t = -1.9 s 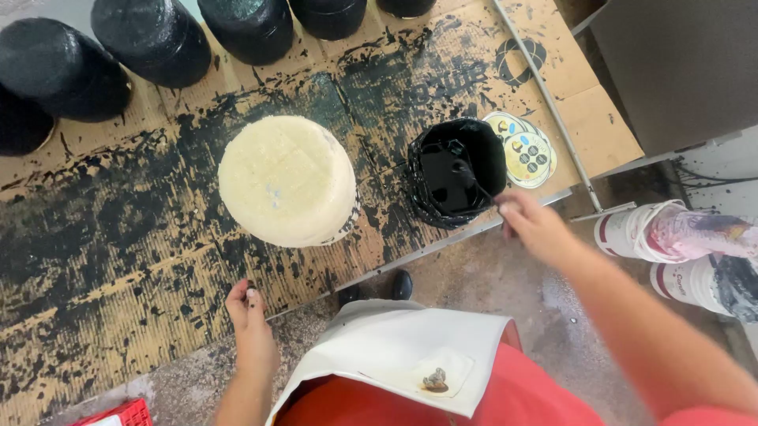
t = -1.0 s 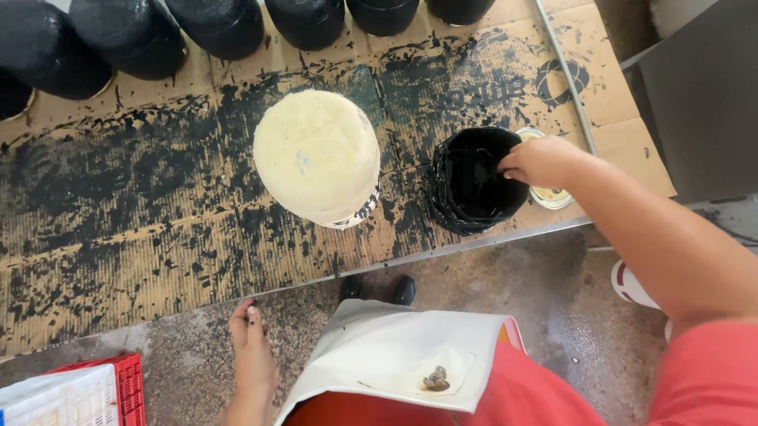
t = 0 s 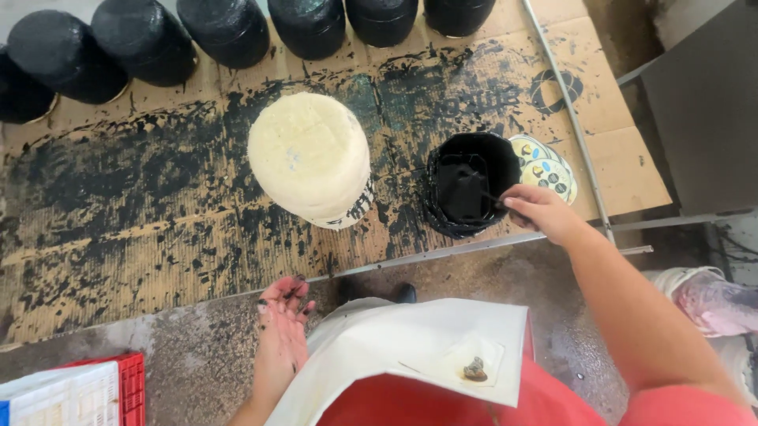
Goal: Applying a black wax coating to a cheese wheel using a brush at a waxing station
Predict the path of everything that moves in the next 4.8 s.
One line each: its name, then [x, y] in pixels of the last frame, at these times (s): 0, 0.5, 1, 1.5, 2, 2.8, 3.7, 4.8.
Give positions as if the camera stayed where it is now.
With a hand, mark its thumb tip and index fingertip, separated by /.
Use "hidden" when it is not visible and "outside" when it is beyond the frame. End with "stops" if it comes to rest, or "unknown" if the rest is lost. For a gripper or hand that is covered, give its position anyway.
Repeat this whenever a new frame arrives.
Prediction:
small black paint roller: [483, 195] [404, 170] [279, 140] [247, 134] [300, 138] [264, 113] [278, 78] [333, 94]
left hand: [266, 300]/[290, 281] [252, 273]/[265, 260] [214, 260]/[225, 248] [215, 236]/[226, 226] [210, 222]/[220, 211] [213, 219]/[223, 209] [201, 225]/[211, 217] [222, 124]/[254, 126]
right hand: [509, 201]/[500, 205] [465, 177]/[452, 161] [325, 149]/[324, 135] [291, 135]/[305, 132] [343, 147]/[350, 138] [303, 118]/[325, 113] [305, 76]/[325, 80] [377, 109]/[383, 116]

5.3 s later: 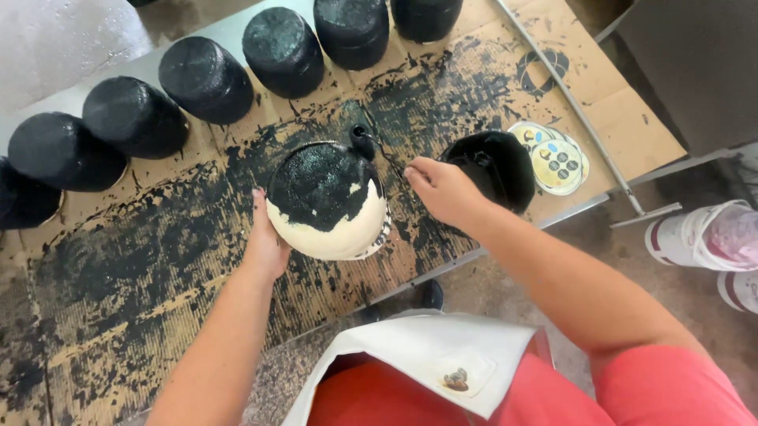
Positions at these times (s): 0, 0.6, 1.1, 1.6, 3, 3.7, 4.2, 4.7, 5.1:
small black paint roller: [372, 149] [396, 204] [399, 214] [393, 197] [371, 168] [345, 204] [334, 232] [378, 182] [380, 159]
left hand: [256, 191]/[291, 184] [260, 190]/[287, 181] [271, 211]/[288, 210] [263, 230]/[281, 212] [276, 236]/[276, 222] [271, 233]/[278, 212] [276, 233]/[278, 213] [276, 230]/[281, 208] [285, 238]/[282, 229]
right hand: [410, 183]/[405, 181] [425, 232]/[420, 231] [431, 244]/[421, 247] [422, 216]/[417, 222] [427, 179]/[443, 179] [395, 209]/[402, 208] [401, 224]/[407, 218] [421, 220]/[426, 210] [412, 197]/[405, 197]

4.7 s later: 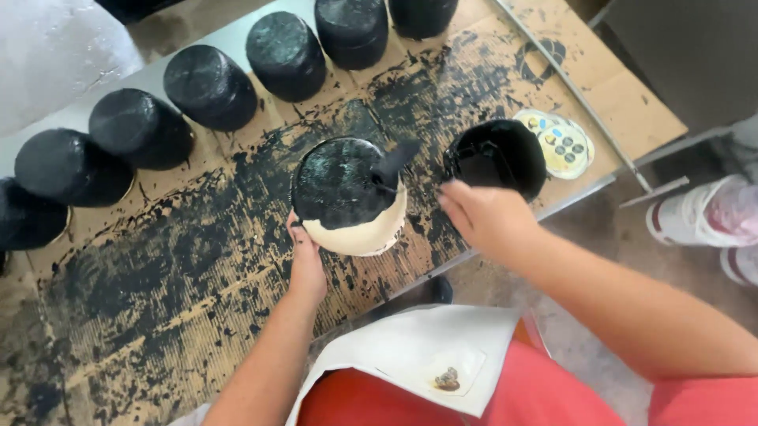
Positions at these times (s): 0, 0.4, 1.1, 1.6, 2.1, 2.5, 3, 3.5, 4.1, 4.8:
small black paint roller: [398, 170] [397, 150] [414, 212] [407, 217] [409, 200] [413, 192] [413, 204] [409, 213] [401, 171] [459, 178]
pale cheese wheel, partly coated black: [348, 195] [340, 198] [337, 199] [336, 199] [336, 202] [331, 205] [315, 219] [322, 211] [326, 210] [338, 203]
left hand: [295, 227]/[298, 206] [303, 236]/[297, 229] [338, 221]/[320, 214] [281, 214]/[310, 190] [286, 223]/[310, 203] [300, 243]/[323, 229] [275, 268]/[289, 251] [297, 252]/[314, 235] [316, 266]/[314, 266] [352, 250]/[346, 237]
right hand: [443, 205]/[446, 195] [430, 184]/[422, 186] [442, 246]/[436, 261] [439, 249]/[428, 256] [442, 222]/[427, 232] [449, 217]/[440, 231] [451, 230]/[456, 245] [449, 235]/[467, 242] [429, 196]/[423, 214] [499, 201]/[488, 207]

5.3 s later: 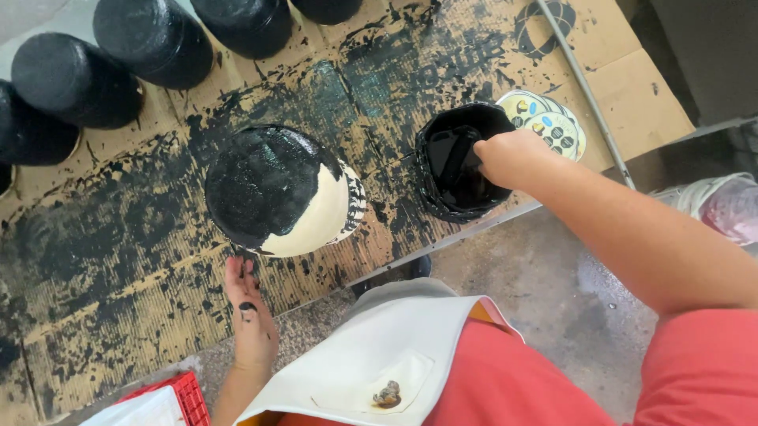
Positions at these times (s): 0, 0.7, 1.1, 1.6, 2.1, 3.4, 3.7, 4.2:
small black paint roller: [459, 156] [474, 161] [484, 180] [474, 179] [341, 202] [356, 201] [353, 186] [333, 158]
left hand: [240, 307]/[229, 261] [241, 314]/[236, 271] [251, 308]/[240, 264] [245, 318]/[235, 276] [244, 317]/[234, 270] [160, 203]/[200, 176] [168, 220]/[210, 186] [182, 245]/[231, 211]
right hand: [483, 167]/[492, 160] [521, 164]/[526, 171] [527, 194]/[524, 202] [502, 192]/[503, 204] [401, 237]/[393, 219] [385, 249]/[374, 239] [382, 227]/[375, 217] [362, 193]/[358, 183]

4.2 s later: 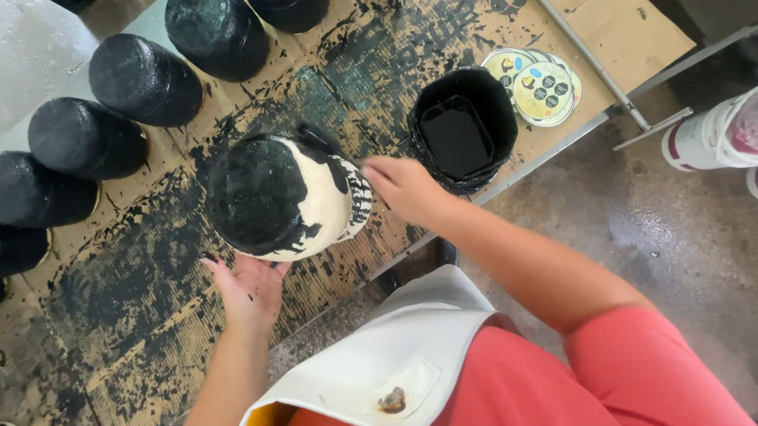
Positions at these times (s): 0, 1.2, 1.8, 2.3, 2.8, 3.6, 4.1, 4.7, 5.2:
small black paint roller: [329, 147] [290, 156] [347, 175] [354, 180] [344, 167] [351, 180] [347, 165] [325, 150] [315, 144]
left hand: [206, 257]/[245, 218] [191, 230]/[238, 198] [178, 189]/[234, 171] [184, 194]/[237, 182] [190, 194]/[238, 182] [197, 204]/[236, 187] [204, 231]/[250, 207] [207, 247]/[245, 214] [203, 246]/[231, 208]
right hand: [364, 174]/[359, 167] [346, 190]/[345, 176] [389, 225]/[382, 212] [393, 223]/[386, 213] [380, 200]/[371, 195] [392, 211]/[386, 221] [381, 199]/[377, 217] [363, 162]/[360, 182] [360, 174]/[368, 192]

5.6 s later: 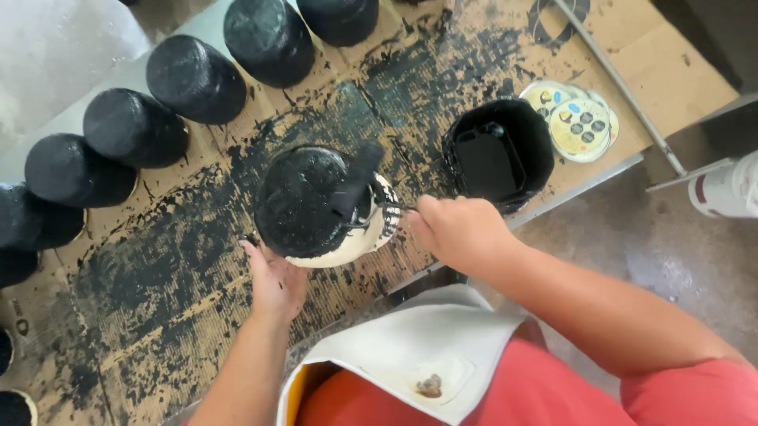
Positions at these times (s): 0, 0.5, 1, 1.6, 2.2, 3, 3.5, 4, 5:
small black paint roller: [359, 192] [382, 190] [389, 197] [384, 196] [380, 174] [384, 220] [374, 223] [376, 209] [383, 205]
left hand: [245, 242]/[275, 212] [242, 241]/[275, 211] [243, 232]/[281, 206] [236, 206]/[275, 188] [231, 226]/[250, 229] [232, 235]/[271, 211] [232, 235]/[271, 211] [236, 240]/[275, 213] [227, 197]/[266, 182]
right hand: [414, 218]/[437, 227] [425, 223]/[422, 236] [431, 231]/[426, 238] [421, 226]/[421, 254] [403, 200]/[408, 224] [423, 248]/[423, 266] [422, 257]/[421, 280] [425, 240]/[418, 260] [423, 248]/[425, 274]

